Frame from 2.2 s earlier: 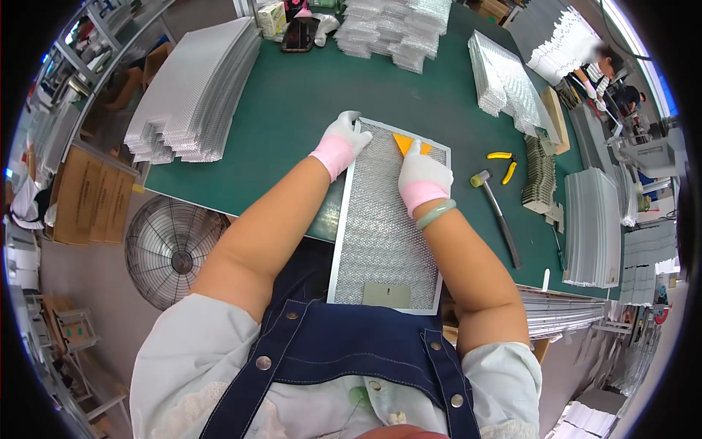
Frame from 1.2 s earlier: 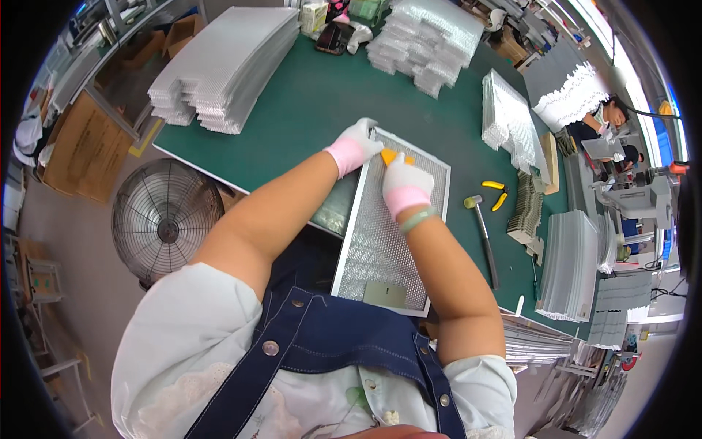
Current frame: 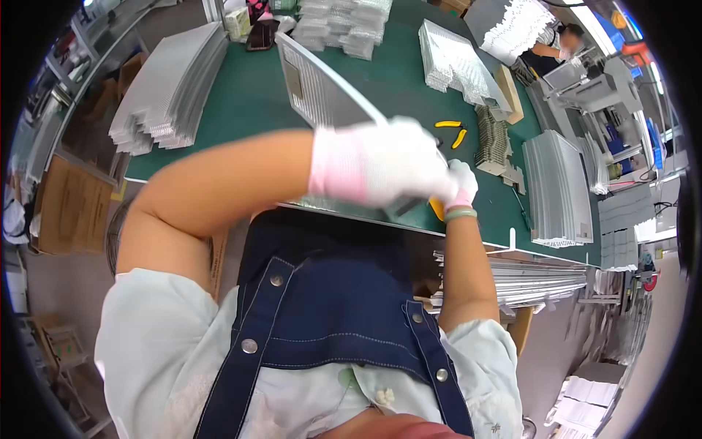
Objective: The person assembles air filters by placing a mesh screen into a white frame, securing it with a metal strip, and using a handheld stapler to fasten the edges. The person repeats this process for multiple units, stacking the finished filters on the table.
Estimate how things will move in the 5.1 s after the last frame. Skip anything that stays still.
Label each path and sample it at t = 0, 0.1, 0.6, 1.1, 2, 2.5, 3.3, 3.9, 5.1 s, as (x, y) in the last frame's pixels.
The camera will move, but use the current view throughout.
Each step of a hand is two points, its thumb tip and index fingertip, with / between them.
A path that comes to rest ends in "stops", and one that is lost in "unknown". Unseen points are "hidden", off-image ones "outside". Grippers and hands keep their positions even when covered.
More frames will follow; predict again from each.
framed metal mesh filter: (336, 104) (341, 116) (351, 104) (351, 99) (365, 95) (387, 86) (394, 98) (398, 98) (394, 92)
yellow-tipped mallet: (455, 163) (457, 165) (485, 203) (488, 166) (474, 157) (478, 193) stops
orange power fastening gun with gray feeder: (605, 88) (605, 88) (605, 88) (605, 88) (605, 88) (617, 89) (608, 136) (590, 124) (570, 68)
left hand: (429, 198)/(446, 199) (416, 229)/(423, 215) (421, 200)/(412, 174) (417, 182)/(409, 158) (427, 192)/(411, 159) (444, 177)/(431, 154) (464, 172)/(467, 143) (468, 168)/(470, 145) (468, 167)/(469, 144)
right hand: (445, 173)/(453, 174) (455, 171)/(460, 173) (479, 209)/(479, 203) (501, 176)/(497, 149) (478, 175)/(480, 148) (606, 100)/(615, 90) (623, 72)/(613, 57) (606, 70)/(595, 47) (569, 59)/(561, 40)

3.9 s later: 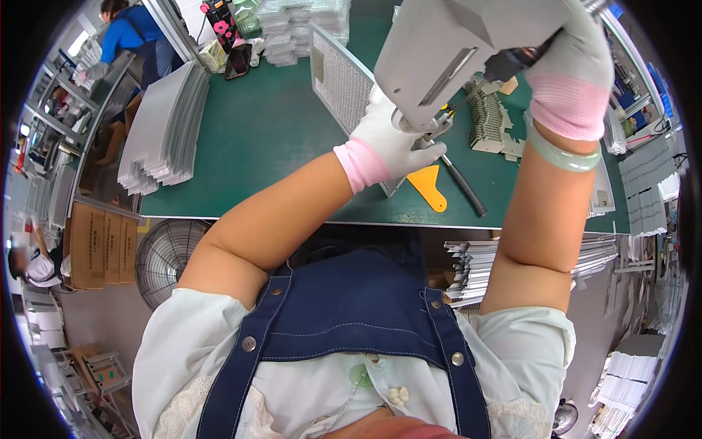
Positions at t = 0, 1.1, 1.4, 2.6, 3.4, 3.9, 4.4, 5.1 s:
framed metal mesh filter: (350, 97) (345, 92) (344, 90) (316, 186) (394, 254) (407, 233) (398, 212) (397, 221)
orange power fastening gun with gray feeder: (466, 46) (454, 21) (446, 14) (506, 83) (438, 108) (458, 82) (481, 60) (460, 80)
left hand: (440, 151)/(439, 125) (439, 150)/(437, 125) (439, 146)/(437, 122) (293, 130)/(275, 123) (358, 258)/(352, 250) (365, 223)/(363, 209) (389, 181)/(375, 171) (400, 196)/(390, 180)
right hand: outside outside outside (566, 46)/(563, 44) (487, 66)/(497, 58) (535, 16)/outside (592, 14)/outside (508, 31)/outside

